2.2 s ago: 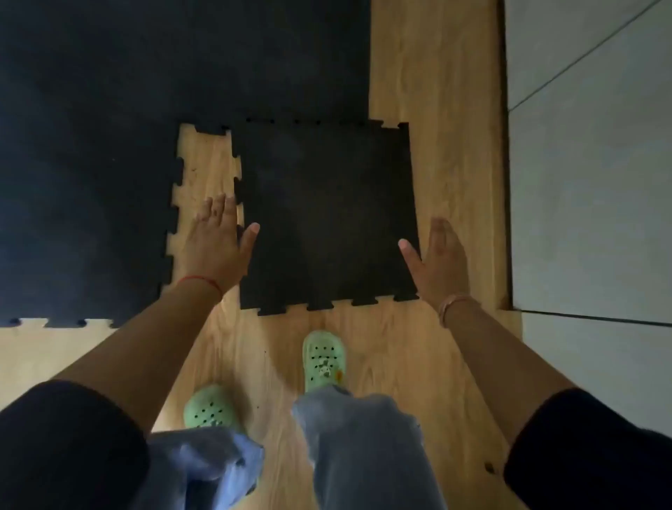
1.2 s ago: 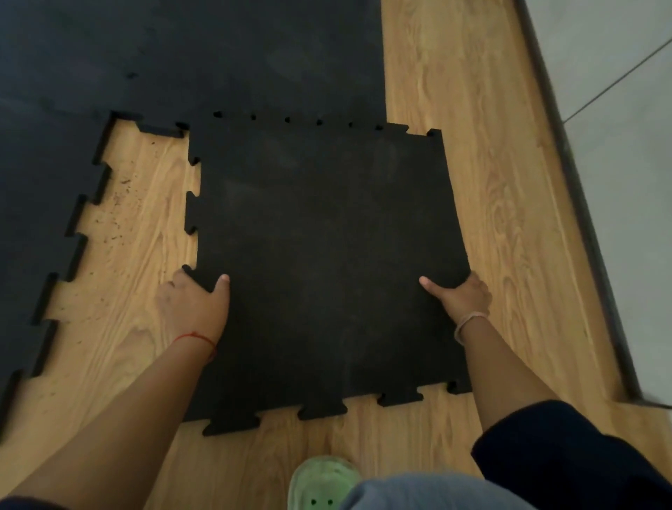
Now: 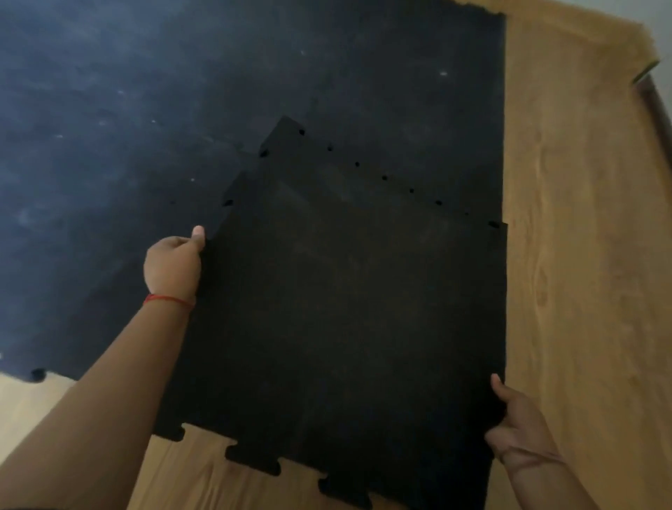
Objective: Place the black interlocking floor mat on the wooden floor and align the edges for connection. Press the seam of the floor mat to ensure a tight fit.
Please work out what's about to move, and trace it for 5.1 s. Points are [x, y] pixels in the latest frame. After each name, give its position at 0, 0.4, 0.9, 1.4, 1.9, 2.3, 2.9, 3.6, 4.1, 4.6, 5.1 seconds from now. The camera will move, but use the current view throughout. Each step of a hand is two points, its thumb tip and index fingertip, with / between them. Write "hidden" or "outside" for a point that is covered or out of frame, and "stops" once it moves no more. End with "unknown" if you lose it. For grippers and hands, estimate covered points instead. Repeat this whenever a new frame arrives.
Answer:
black interlocking floor mat tile: [355, 307] [358, 318] [342, 313] [354, 310] [345, 310] [336, 302] [338, 306] [336, 309] [336, 314] [346, 302] [333, 304]
left hand: [200, 228]/[195, 243] [223, 220]/[193, 215] [165, 388]/[168, 414] [176, 394]/[158, 418] [163, 379]/[131, 426] [160, 355]/[98, 373] [209, 327]/[169, 327] [216, 333]/[169, 329] [277, 231]/[232, 221] [262, 203]/[228, 215] [263, 226]/[237, 211]
right hand: [480, 374]/[482, 397] [478, 321]/[495, 317] [338, 207]/[368, 185] [365, 208]/[390, 194] [210, 245]/[221, 214] [221, 239]/[238, 213] [322, 188]/[358, 178] [327, 166]/[359, 165] [465, 254]/[514, 268] [494, 241]/[512, 248] [465, 255]/[501, 262]

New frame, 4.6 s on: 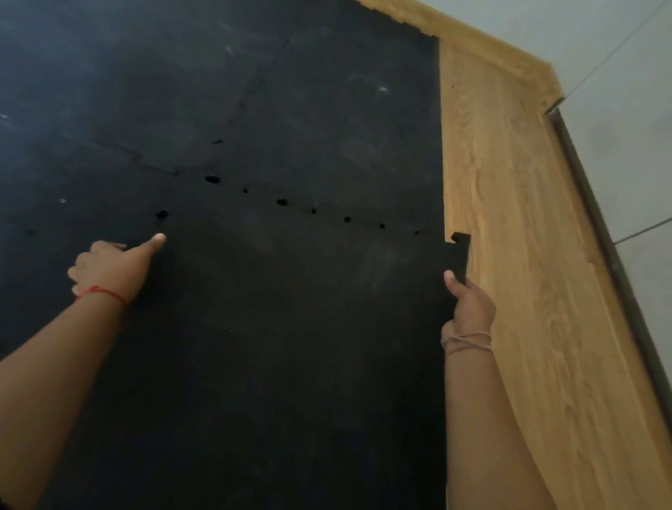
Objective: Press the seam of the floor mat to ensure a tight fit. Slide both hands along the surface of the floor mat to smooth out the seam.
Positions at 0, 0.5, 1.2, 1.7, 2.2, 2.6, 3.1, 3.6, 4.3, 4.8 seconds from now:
black interlocking floor mat tile: [278, 352] [263, 357] [290, 347] [295, 356] [264, 376] [252, 370] [239, 360] [239, 359] [231, 367] [232, 361]
left hand: [164, 235]/[116, 250] [166, 266]/[129, 245] [160, 258]/[131, 243] [168, 273]/[130, 253] [60, 452]/outside outside outside outside outside outside
right hand: [439, 275]/[455, 279] [410, 289]/[445, 293] [440, 284]/[453, 285] [419, 289]/[452, 288] [159, 355]/[176, 288] [37, 418]/[67, 335] [39, 386]/[60, 327] [44, 410]/[55, 332] outside [1, 496]/outside

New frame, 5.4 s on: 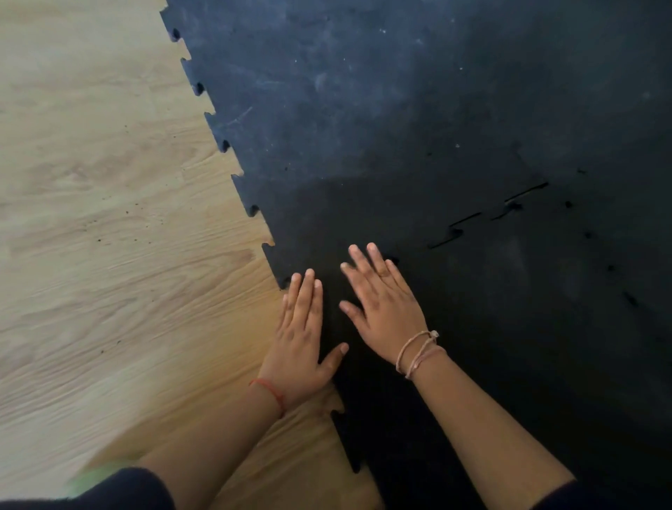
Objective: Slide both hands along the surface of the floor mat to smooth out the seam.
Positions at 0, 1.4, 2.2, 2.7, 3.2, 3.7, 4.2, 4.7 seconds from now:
black interlocking floor mat tile: [512, 360] [517, 358] [509, 352] [504, 343] stops
left hand: [348, 340]/[317, 279] [352, 336]/[323, 278] [348, 331]/[342, 284] [346, 332]/[343, 290] [376, 342]/[361, 278] [426, 299]/[424, 249] [462, 285]/[465, 233] [478, 279]/[476, 227]
right hand: [342, 303]/[342, 266] [374, 293]/[386, 239] [369, 347]/[398, 273] [391, 332]/[402, 249] [396, 325]/[413, 243] [429, 310]/[454, 231] [460, 298]/[496, 223] [465, 296]/[490, 222]

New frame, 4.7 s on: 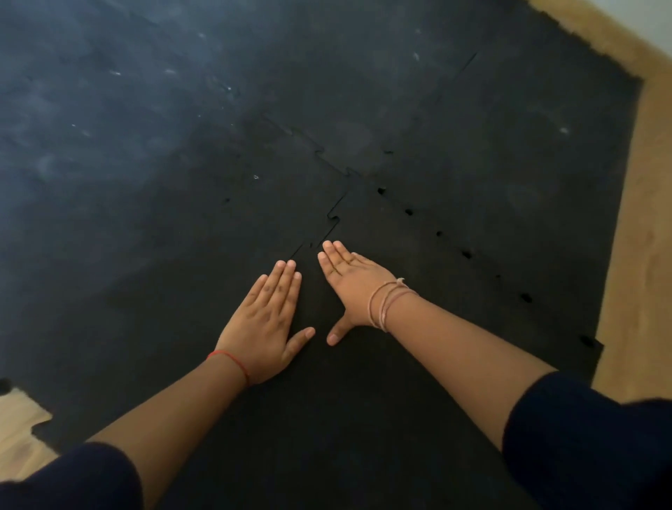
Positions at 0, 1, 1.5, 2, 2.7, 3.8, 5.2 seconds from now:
left hand: [318, 326]/[298, 266] [336, 275]/[322, 225] [342, 270]/[329, 221] [368, 218]/[373, 178] [387, 235]/[374, 197] [430, 262]/[423, 224] [498, 324]/[493, 281]
right hand: [324, 337]/[319, 245] [334, 303]/[350, 216] [340, 288]/[338, 198] [339, 280]/[390, 202] [373, 272]/[422, 227] [427, 287]/[466, 256] [518, 353]/[579, 332]

